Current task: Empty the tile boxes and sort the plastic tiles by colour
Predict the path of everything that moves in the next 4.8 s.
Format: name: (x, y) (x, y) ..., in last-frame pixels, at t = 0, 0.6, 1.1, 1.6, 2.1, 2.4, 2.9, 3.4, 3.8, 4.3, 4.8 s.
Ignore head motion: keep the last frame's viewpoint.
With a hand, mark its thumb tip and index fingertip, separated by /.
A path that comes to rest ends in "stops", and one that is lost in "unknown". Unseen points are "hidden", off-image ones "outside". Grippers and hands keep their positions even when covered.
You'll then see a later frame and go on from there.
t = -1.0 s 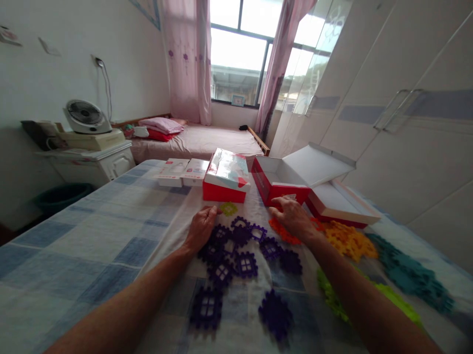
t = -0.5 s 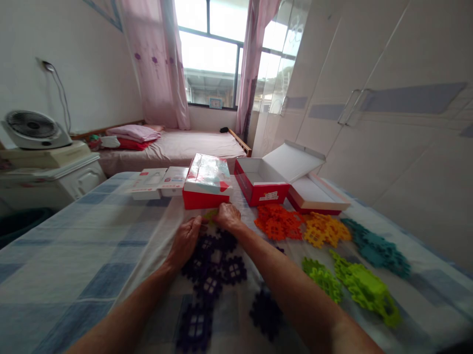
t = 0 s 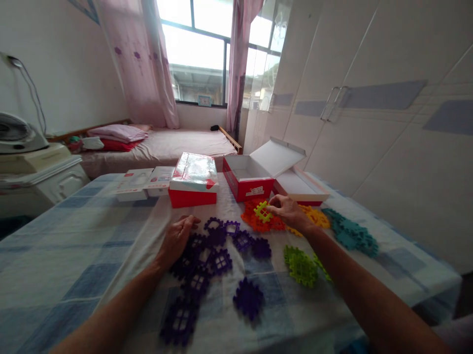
lime green lattice tile: (263, 211) (276, 232) (276, 232) (276, 232) (269, 230) (249, 248) (242, 259) stops
pile of purple tiles: (205, 264) (207, 269) (216, 260) (217, 255) (218, 257) (216, 260) (212, 247) stops
large bunch of yellow tiles: (314, 216) (314, 216) (314, 216) (314, 216) (314, 216) (314, 216) (314, 216) (301, 216) (298, 215) (300, 215) (314, 203)
left hand: (192, 217)/(199, 223) (173, 347)/(207, 256) (210, 283)/(213, 242) (220, 231)/(217, 219) (240, 225)/(240, 212) (238, 228)/(235, 222) (240, 239)/(242, 230) stops
right hand: (267, 206)/(269, 207) (257, 316)/(256, 256) (236, 259)/(237, 233) (247, 243)/(247, 225) (269, 236)/(272, 222) (249, 258)/(250, 233) (299, 225)/(308, 204) (299, 226)/(302, 207) (296, 223)/(300, 207) (296, 223)/(298, 211) (313, 213)/(312, 204)

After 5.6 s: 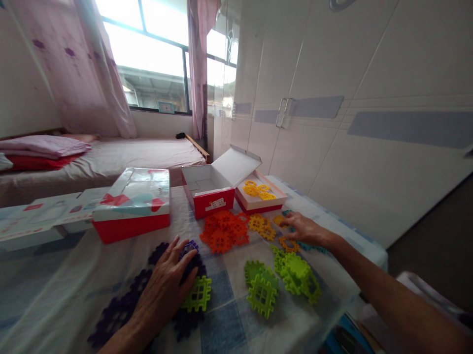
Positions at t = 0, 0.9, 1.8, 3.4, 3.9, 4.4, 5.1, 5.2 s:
yellow lattice tile: (289, 244) (291, 245) (275, 192) hidden hidden hidden hidden hidden
small yellow tile: (281, 221) (281, 221) (281, 221) (264, 194) hidden hidden hidden hidden
small bunch of yellow tiles: (259, 225) (259, 225) (259, 225) (259, 225) (257, 223) (265, 216) (259, 191) (259, 191)
right hand: (286, 234)/(279, 226) (294, 247)/(288, 246) (275, 198)/(275, 198) (267, 201)/(270, 200) (253, 228)/(252, 218) (266, 222)/(265, 216) (268, 216)/(269, 214) (269, 234)/(271, 229)

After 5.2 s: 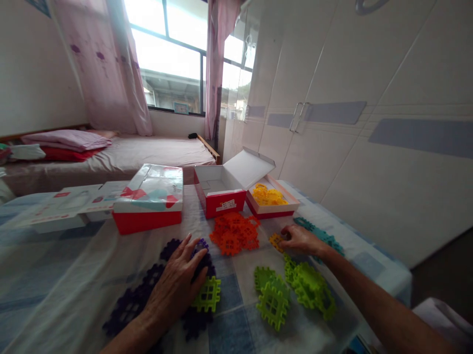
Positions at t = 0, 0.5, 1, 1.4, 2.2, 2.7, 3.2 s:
yellow window tile: (278, 242) (283, 218) (275, 197) hidden hidden hidden hidden
shallow pale box: (272, 199) (272, 199) (272, 199) (278, 191) (317, 200) (309, 200) (309, 200)
red box lid: (270, 211) (270, 211) (270, 211) (270, 211) (270, 211) (270, 211) (276, 193)
right hand: (280, 241)/(282, 236) (281, 215)/(284, 219) (267, 215)/(268, 209) (264, 208)/(271, 203) (315, 217)/(322, 215) (288, 213)/(283, 204) (277, 213)/(274, 210)

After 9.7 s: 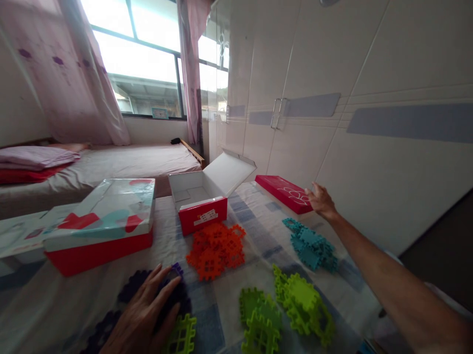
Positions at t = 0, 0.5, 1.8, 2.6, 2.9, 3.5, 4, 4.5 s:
bunch of orange tiles: (218, 248) (218, 248) (218, 248) (217, 247) (216, 245) (223, 234) (209, 167) (182, 198)
right hand: (307, 190)/(312, 184) (302, 247)/(310, 227) (277, 243)/(280, 225) (210, 266)/(212, 229) (210, 262)/(211, 230) (222, 240)/(218, 227) (195, 178)/(204, 166) (177, 281)/(179, 267)

